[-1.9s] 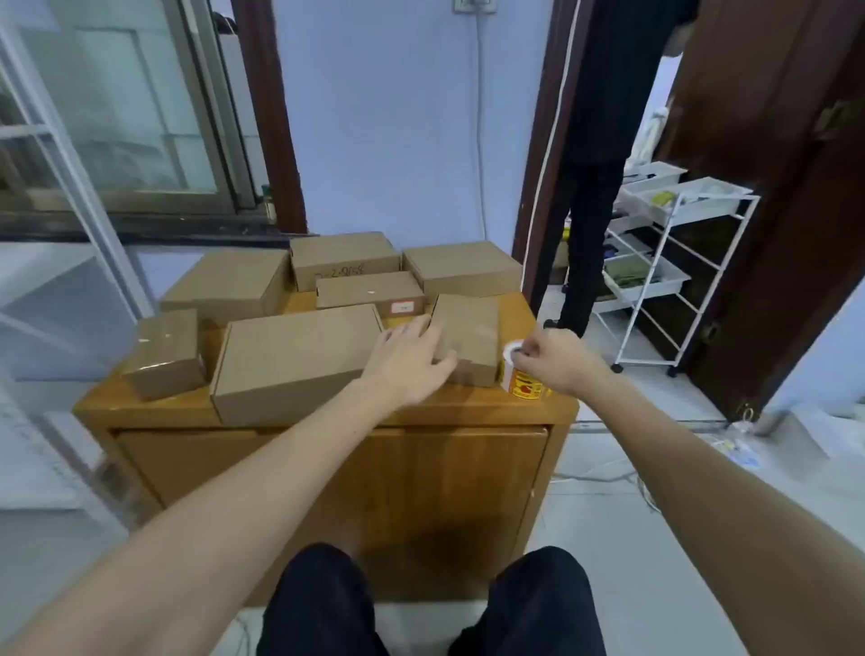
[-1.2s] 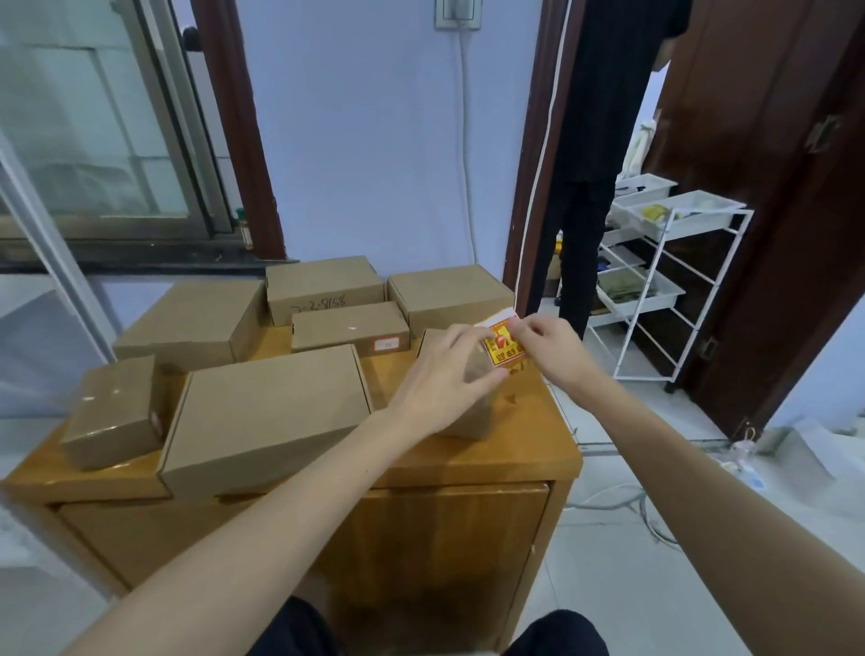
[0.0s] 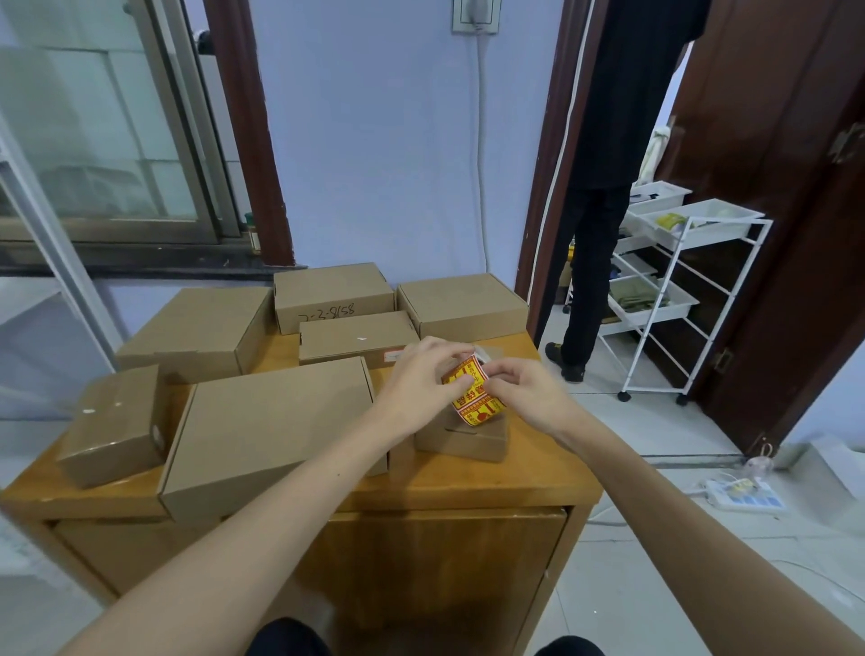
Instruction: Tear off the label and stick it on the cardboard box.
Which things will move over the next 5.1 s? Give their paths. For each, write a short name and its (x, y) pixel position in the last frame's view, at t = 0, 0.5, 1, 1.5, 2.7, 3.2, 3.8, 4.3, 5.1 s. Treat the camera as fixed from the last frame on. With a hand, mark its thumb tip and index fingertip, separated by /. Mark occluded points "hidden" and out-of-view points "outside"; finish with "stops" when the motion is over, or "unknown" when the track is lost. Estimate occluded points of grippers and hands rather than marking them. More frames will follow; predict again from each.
roll of yellow and red labels: (474, 395) (480, 395) (478, 401) (481, 394) (542, 407) (524, 410) (527, 412) (528, 403) (484, 386)
yellow and red label: hidden hidden hidden hidden (442, 379) (453, 364) (474, 387) (476, 391) hidden
left hand: (471, 371)/(474, 343) (474, 370)/(479, 350) (487, 381)/(473, 373) (484, 378)/(472, 377) (417, 371)/(425, 371) (428, 365)/(436, 365) (457, 387)/(462, 381) (491, 416)/(494, 387) (481, 362)/(486, 344)
right hand: (485, 381)/(473, 378) (491, 381)/(479, 380) (492, 392)/(480, 379) (483, 389)/(468, 371) (556, 401)/(553, 385) (525, 394)/(523, 397) (520, 385)/(517, 385) (516, 401)/(525, 414) (494, 354)/(477, 375)

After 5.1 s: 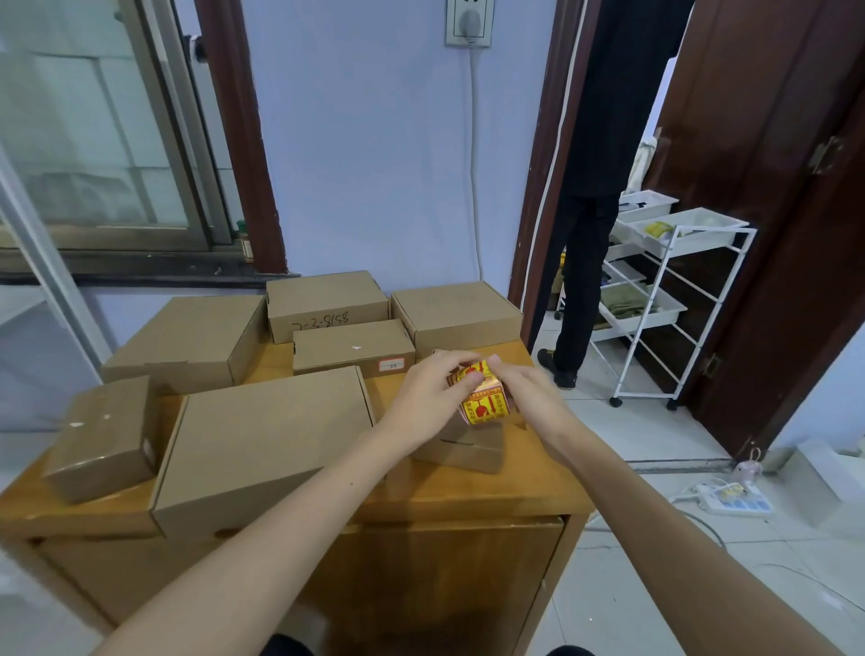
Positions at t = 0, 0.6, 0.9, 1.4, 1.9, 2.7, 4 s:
left hand: (478, 371)/(482, 353) (481, 376)/(468, 374) (478, 376)/(466, 385) (476, 378)/(468, 384) (465, 374)/(468, 359) (462, 374)/(469, 368) (456, 364)/(454, 371)
right hand: (491, 363)/(473, 385) (472, 389)/(463, 386) (470, 393)/(462, 390) (473, 397)/(465, 396) (478, 402)/(466, 396) (477, 403)/(463, 402) (490, 394)/(475, 391)

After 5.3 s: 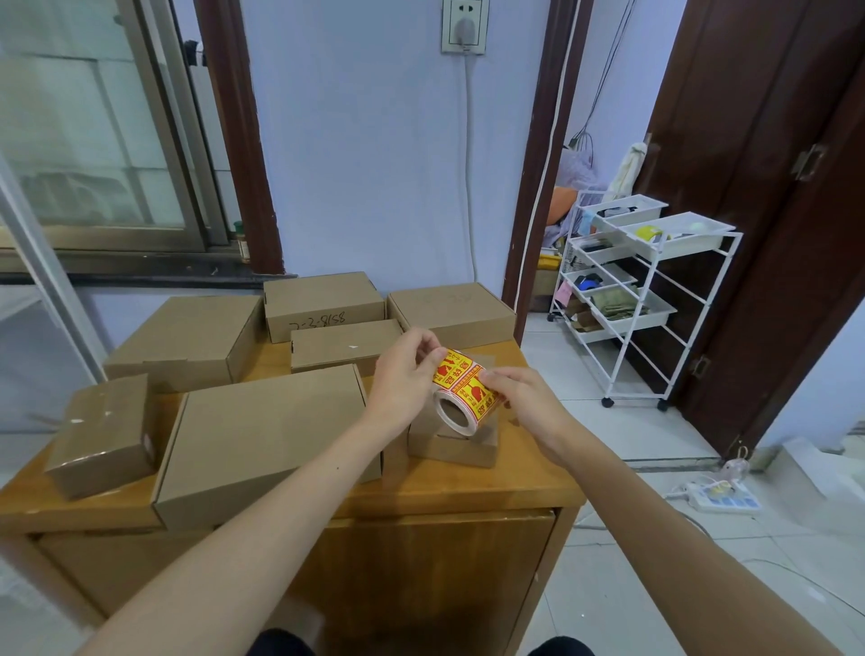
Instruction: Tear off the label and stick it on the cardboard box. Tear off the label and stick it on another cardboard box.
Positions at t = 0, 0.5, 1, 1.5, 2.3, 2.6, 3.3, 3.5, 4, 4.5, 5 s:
roll of yellow and red labels: (465, 402) (488, 389) (522, 401) (513, 395) (450, 370) (423, 385) (429, 391) (433, 391) (433, 390) (448, 407) (462, 401)
yellow and red label: (451, 369) (409, 355) (333, 388) (320, 409) (321, 414) (318, 414) (310, 411) stops
left hand: (441, 347)/(440, 352) (399, 345)/(398, 350) (326, 374)/(323, 370) (320, 405)/(319, 390) (343, 410)/(343, 390) (376, 381)/(370, 354) (425, 373)/(427, 360) (429, 373)/(429, 362) (431, 377)/(426, 371) (446, 384)/(442, 387) (448, 391)/(446, 394)
right hand: (482, 371)/(468, 382) (507, 369)/(488, 379) (533, 385)/(530, 394) (523, 381)/(524, 389) (465, 357)/(454, 358) (436, 368)/(422, 376) (438, 400)/(424, 389) (442, 396)/(429, 386) (447, 397)/(434, 387) (458, 360)/(445, 387) (472, 375)/(459, 392)

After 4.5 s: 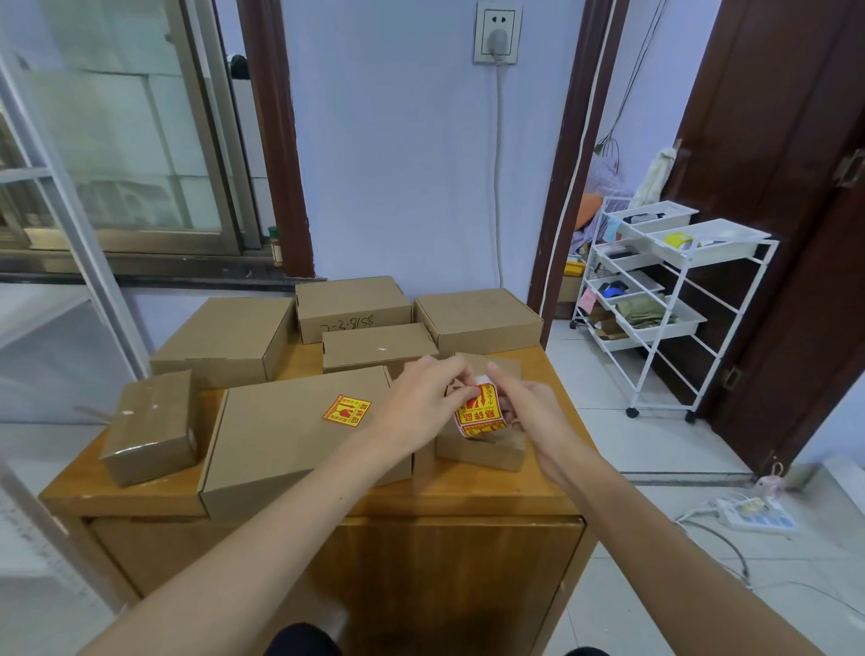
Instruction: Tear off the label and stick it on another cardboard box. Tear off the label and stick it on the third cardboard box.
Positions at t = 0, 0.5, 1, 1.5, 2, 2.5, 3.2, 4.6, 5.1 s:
roll of yellow and red labels: (480, 410) (493, 404) (512, 385) (393, 364) (372, 374) (386, 375) (389, 369) (465, 369) (453, 378)
yellow and red label: hidden (478, 406) (441, 379) (226, 369) (173, 403) stops
left hand: (478, 387)/(474, 390) (480, 394)/(479, 397) (428, 370)/(427, 373) (217, 362)/(220, 365) (159, 396)/(162, 404) (178, 397)/(171, 391) (324, 362)/(322, 349) (462, 358)/(465, 347) (450, 352)/(450, 354)
right hand: (490, 364)/(476, 390) (503, 379)/(489, 395) (524, 372)/(516, 387) (407, 355)/(402, 374) (387, 360)/(384, 378) (403, 362)/(398, 369) (403, 350)/(391, 368) (452, 366)/(449, 366) (456, 397)/(446, 374)

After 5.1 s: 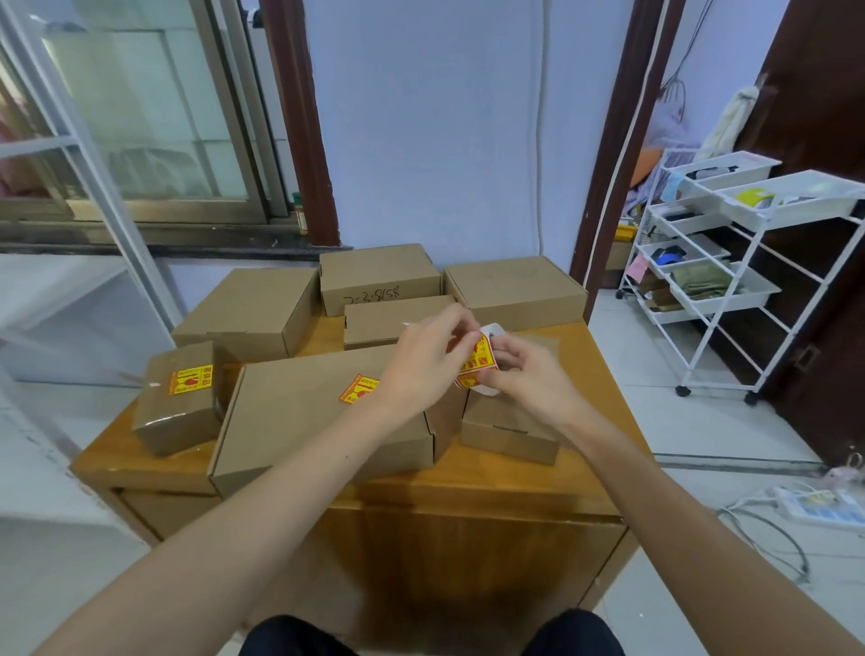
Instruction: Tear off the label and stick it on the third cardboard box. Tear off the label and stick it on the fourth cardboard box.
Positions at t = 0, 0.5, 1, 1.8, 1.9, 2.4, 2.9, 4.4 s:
roll of yellow and red labels: (480, 361) (478, 352) (469, 339) (472, 338) (471, 338) (471, 339) (482, 342) (488, 342)
left hand: (476, 332)/(476, 333) (468, 315)/(467, 320) (460, 309)/(459, 311) (466, 290)/(464, 292) (468, 294)/(464, 294) (467, 300)/(466, 303) (482, 318)/(485, 308) (390, 317)/(390, 305)
right hand: (482, 382)/(471, 356) (485, 359)/(475, 336) (479, 342)/(474, 325) (479, 336)/(463, 332) (478, 335)/(464, 332) (475, 339)/(468, 326) (505, 309)/(478, 331) (502, 322)/(492, 340)

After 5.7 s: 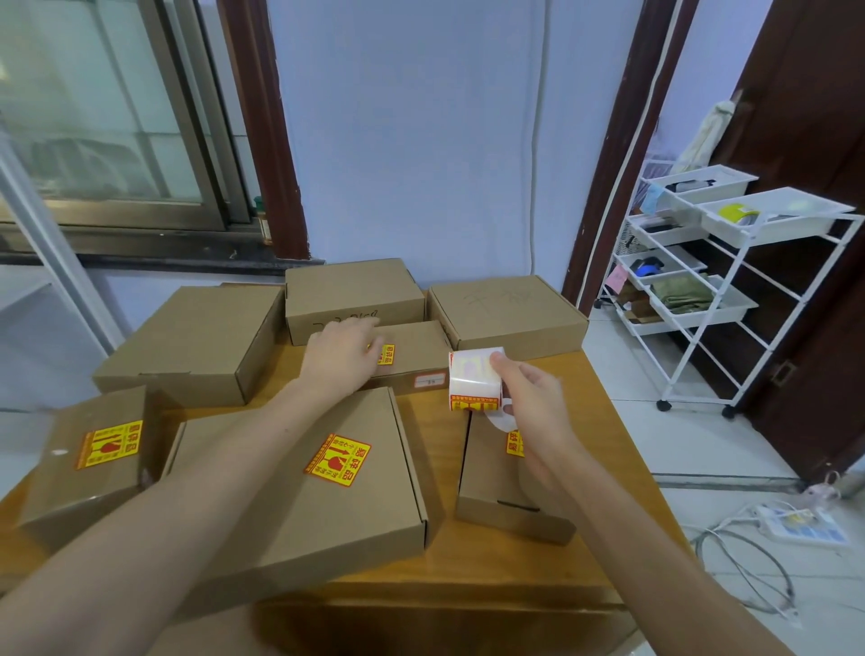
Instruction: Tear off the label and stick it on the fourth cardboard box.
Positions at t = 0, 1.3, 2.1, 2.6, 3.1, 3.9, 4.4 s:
roll of yellow and red labels: (474, 381) (478, 396) (485, 400) (493, 414) (474, 418) (493, 405) (517, 385)
yellow and red label: hidden hidden hidden hidden hidden (500, 401) (466, 376)
left hand: (382, 337)/(377, 320) (485, 371)/(491, 356) (491, 366)/(486, 366) (490, 384)/(493, 385) (493, 393)/(494, 390) (495, 383)/(491, 382) (455, 357)/(453, 355)
right hand: (497, 355)/(478, 367) (483, 403)/(471, 387) (493, 391)/(475, 396) (510, 379)/(494, 399) (489, 380)/(469, 386) (500, 368)/(493, 381) (524, 370)/(526, 369)

